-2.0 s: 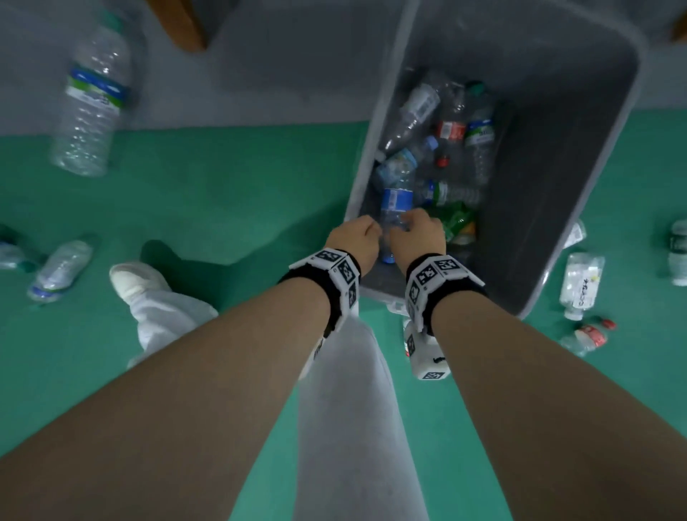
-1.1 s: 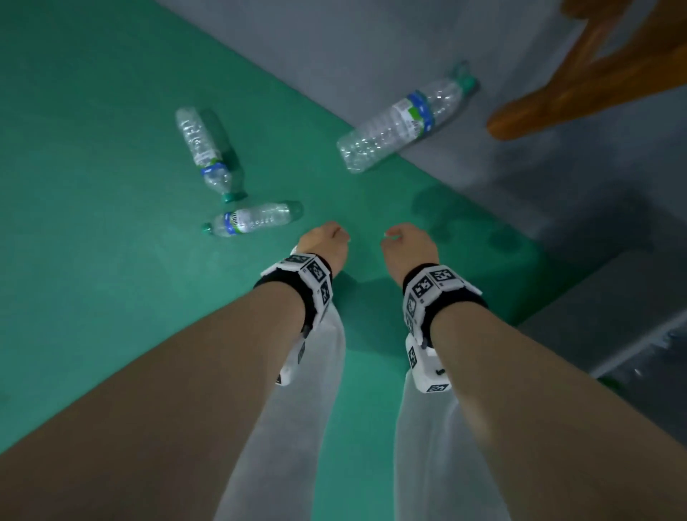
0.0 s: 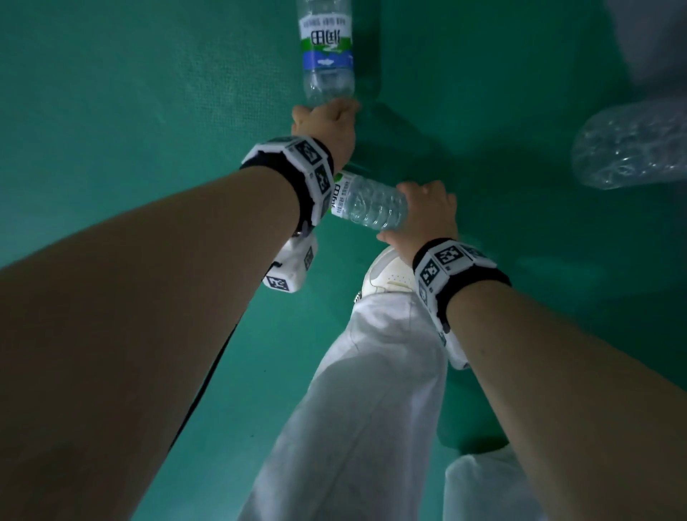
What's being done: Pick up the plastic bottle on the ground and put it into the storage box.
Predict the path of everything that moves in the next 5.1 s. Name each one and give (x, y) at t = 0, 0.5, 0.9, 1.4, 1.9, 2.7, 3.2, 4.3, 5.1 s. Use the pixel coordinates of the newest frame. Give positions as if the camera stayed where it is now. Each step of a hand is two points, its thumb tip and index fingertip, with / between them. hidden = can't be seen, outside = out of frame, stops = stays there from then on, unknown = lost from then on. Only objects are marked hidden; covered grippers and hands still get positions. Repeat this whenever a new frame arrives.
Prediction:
small green-capped water bottle: (326, 45) (421, 140) (607, 316) outside outside outside stops
small green-capped water bottle: (362, 201) (425, 267) (577, 378) outside outside outside stops
large green-capped water bottle: (639, 143) (639, 143) (639, 143) (639, 143) (639, 143) (639, 143) (639, 143) outside outside
left hand: (343, 110)/(356, 103) (438, 220)/(448, 226) outside outside outside outside outside outside unknown
right hand: (384, 233)/(401, 191) (453, 338)/(476, 328) (627, 505)/(622, 520) outside outside outside outside outside outside

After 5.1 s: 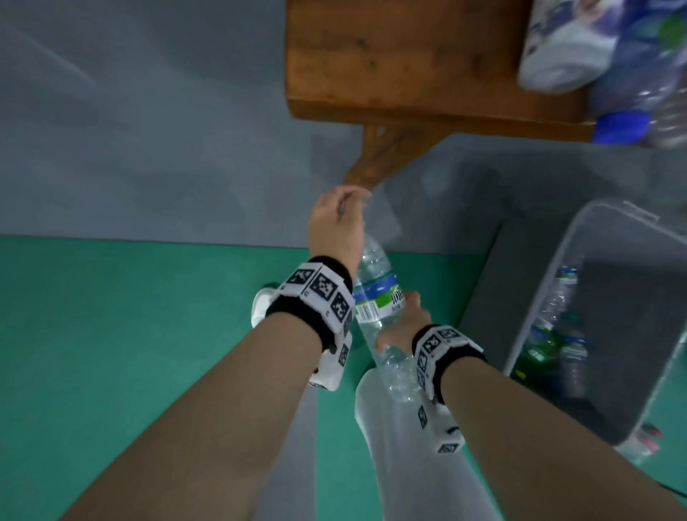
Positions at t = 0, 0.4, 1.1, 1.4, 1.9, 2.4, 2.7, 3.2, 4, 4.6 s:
large green-capped water bottle: (381, 312) (421, 304) (438, 295) (438, 304) (550, 365) (585, 382) (562, 361) (557, 335) stops
tea bottle with colorful white label: (569, 38) (569, 38) outside (548, 68) (612, 295) (563, 336) (533, 325) (513, 320) stops
left hand: (361, 194)/(375, 196) (524, 80)/(537, 95) (626, 44)/(519, 33) (614, 151)/(543, 133) (686, 378)/(645, 350) (662, 407)/(592, 376) (596, 379)/(559, 352) (584, 394)/(573, 397) (555, 480)/(555, 489) (524, 438)/(509, 437)
right hand: (371, 353)/(394, 301) (418, 348)/(451, 298) (445, 350)/(481, 301) (447, 365)/(484, 326) (568, 416)/(606, 419) (629, 427)/(646, 435) (610, 396)/(622, 408) (596, 403)/(583, 397) (564, 483)/(554, 472) (520, 443)/(529, 452)

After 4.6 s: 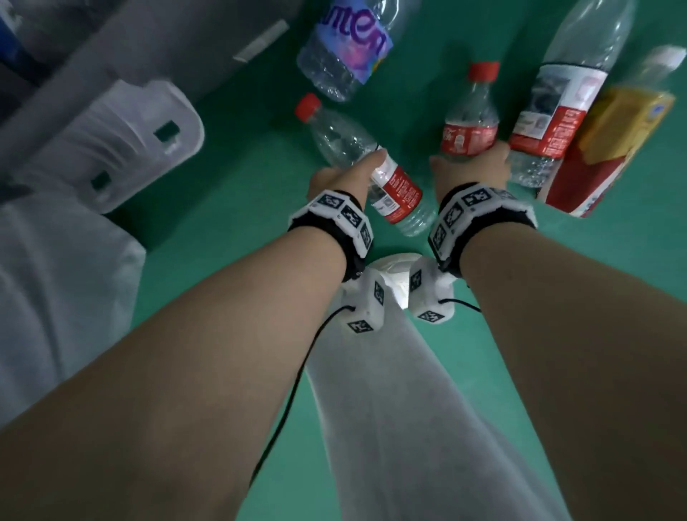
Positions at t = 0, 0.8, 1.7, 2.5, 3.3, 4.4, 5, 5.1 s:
red-capped water bottle with red and white label: (370, 169) (299, 284) outside outside stops
mini red-capped cola bottle: (471, 129) (420, 180) outside outside stops
purple-capped water bottle: (354, 38) (354, 38) (354, 38) (354, 38) outside hidden hidden hidden
red-capped water bottle with red and white label: (566, 91) (566, 91) (566, 91) (566, 91) (571, 68) hidden hidden hidden
left hand: (388, 150)/(366, 175) (319, 329)/(264, 287) unknown
right hand: (434, 155)/(484, 149) (348, 243)/(437, 203) outside outside (556, 86)/(532, 79) unknown

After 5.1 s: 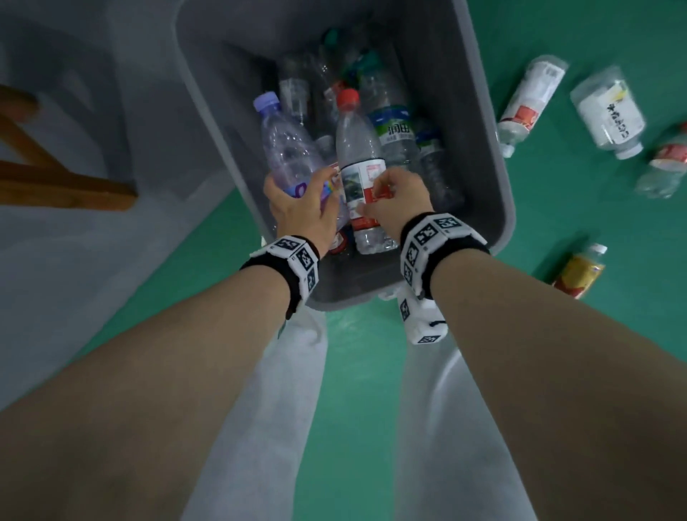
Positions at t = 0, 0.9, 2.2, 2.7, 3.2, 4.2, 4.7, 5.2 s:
purple-capped water bottle: (293, 161) (288, 82) stops
red-capped water bottle with red and white label: (363, 174) (325, 93) stops
white-capped bottle with blue and lime label: hidden hidden (461, 147) (474, 165) (488, 184) (424, 138) (286, 133) (286, 133)
bottle with yellow and red label: (579, 274) (579, 274) (574, 276) (569, 274) (564, 272) (486, 168) (357, 161) (357, 161)
left hand: (332, 194)/(333, 176) (327, 149)/(327, 153) (517, 199)/(487, 180) unknown
right hand: (359, 206)/(373, 195) (349, 149)/(348, 142) (582, 293)/(573, 277) unknown

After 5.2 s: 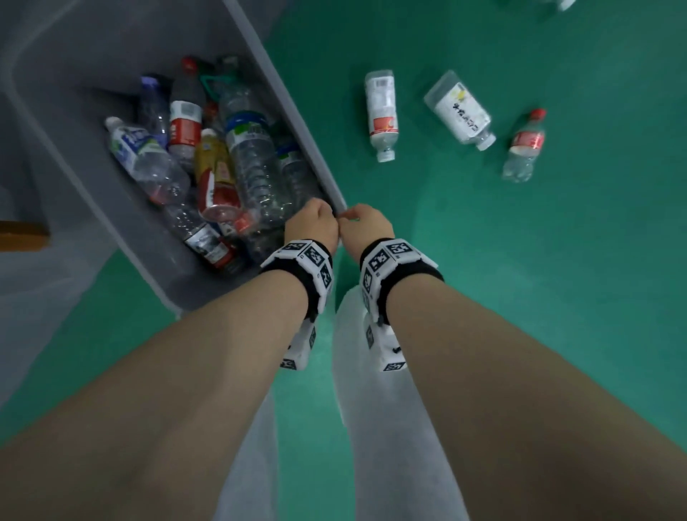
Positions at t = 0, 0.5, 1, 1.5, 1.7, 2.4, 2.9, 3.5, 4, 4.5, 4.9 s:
white-capped bottle with white and red label: (381, 114) (381, 114) (383, 107) (379, 118) (385, 116) (314, 94) (173, 93) (171, 80) stops
square clear bottle with white label: (459, 110) (459, 110) (460, 104) (451, 118) (458, 117) (361, 62) (216, 57) (220, 42) stops
left hand: (322, 204)/(331, 213) (416, 155)/(425, 165) (405, 106)/(396, 120) (407, 118)/(385, 120) (416, 114)/(393, 120) (338, 67)/(314, 76) (177, 66)/(170, 87) (375, 2)/outside (507, 76)/(519, 72) (560, 133)/(522, 133) (538, 131)/(510, 128)
right hand: (345, 218)/(339, 217) (472, 192)/(461, 194) (468, 122)/(465, 117) (450, 132)/(474, 103) (447, 123)/(478, 107) (349, 32)/(379, 26) (216, 45)/(237, 38) (413, 16)/(408, 25) (554, 14)/(542, 24) outside/(538, 2) outside

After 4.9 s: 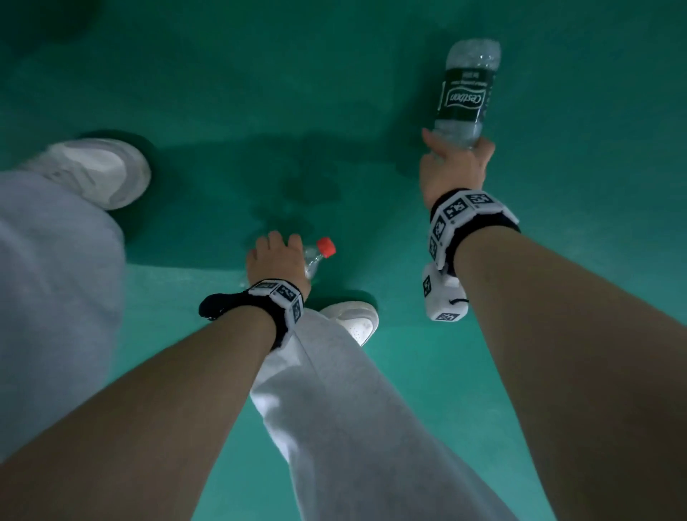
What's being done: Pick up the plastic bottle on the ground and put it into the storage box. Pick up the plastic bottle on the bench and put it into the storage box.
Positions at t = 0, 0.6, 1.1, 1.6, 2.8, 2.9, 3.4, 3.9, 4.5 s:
mini red-capped cola bottle: (301, 264) (167, 133) outside outside stops
small water bottle with dark green label: (466, 97) outside outside hidden hidden hidden hidden hidden hidden
left hand: (304, 278)/(291, 246) (98, 74)/(24, 54) unknown
right hand: (430, 162)/(424, 135) outside unknown

